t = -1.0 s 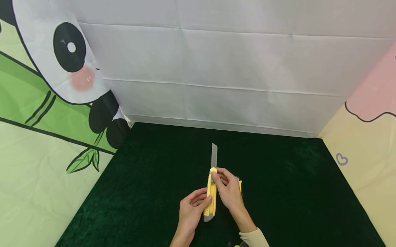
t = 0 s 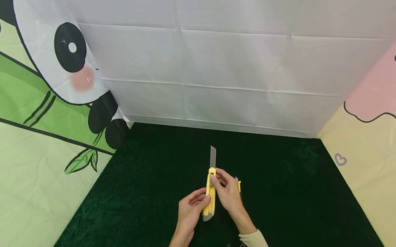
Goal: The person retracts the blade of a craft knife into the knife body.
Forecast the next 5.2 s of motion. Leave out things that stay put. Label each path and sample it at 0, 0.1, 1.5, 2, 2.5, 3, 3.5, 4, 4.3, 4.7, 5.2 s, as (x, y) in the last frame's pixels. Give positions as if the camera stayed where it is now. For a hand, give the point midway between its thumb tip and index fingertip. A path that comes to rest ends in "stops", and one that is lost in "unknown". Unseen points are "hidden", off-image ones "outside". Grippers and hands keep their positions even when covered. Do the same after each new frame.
pale yellow craft knife with grey end: (210, 192) (210, 192) (216, 192) (216, 192) (215, 194) (211, 193) (206, 199) (206, 199) (208, 199) (216, 201) (218, 201)
left hand: (202, 190) (203, 190) (208, 190) (208, 190) (207, 192) (203, 190) (199, 195) (198, 196) (201, 195) (207, 196) (208, 196)
right hand: (206, 172) (206, 172) (211, 173) (211, 173) (210, 176) (207, 176) (201, 180) (200, 181) (204, 182) (212, 184) (214, 184)

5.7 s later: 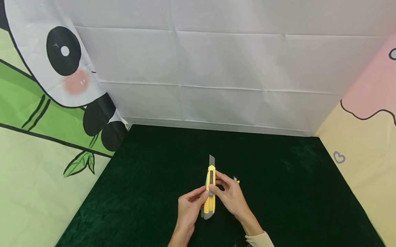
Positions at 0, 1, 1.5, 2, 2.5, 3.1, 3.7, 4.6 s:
pale yellow craft knife with grey end: (210, 191) (209, 182) (211, 181) (213, 177) (213, 178) (215, 176) (215, 175) (211, 176)
left hand: (201, 187) (200, 179) (203, 177) (204, 174) (204, 175) (205, 173) (206, 172) (202, 173)
right hand: (205, 177) (204, 170) (206, 169) (208, 169) (207, 170) (209, 169) (209, 170) (205, 172)

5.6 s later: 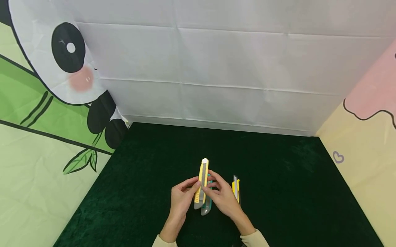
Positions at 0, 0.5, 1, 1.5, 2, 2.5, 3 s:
pale yellow craft knife with grey end: (202, 184) (195, 184) (192, 181) (188, 182) (185, 183) (182, 185) (180, 187)
left hand: (193, 178) (187, 179) (184, 177) (181, 177) (178, 178) (176, 180) (173, 182)
right hand: (200, 178) (194, 177) (190, 175) (187, 176) (183, 177) (180, 180) (177, 184)

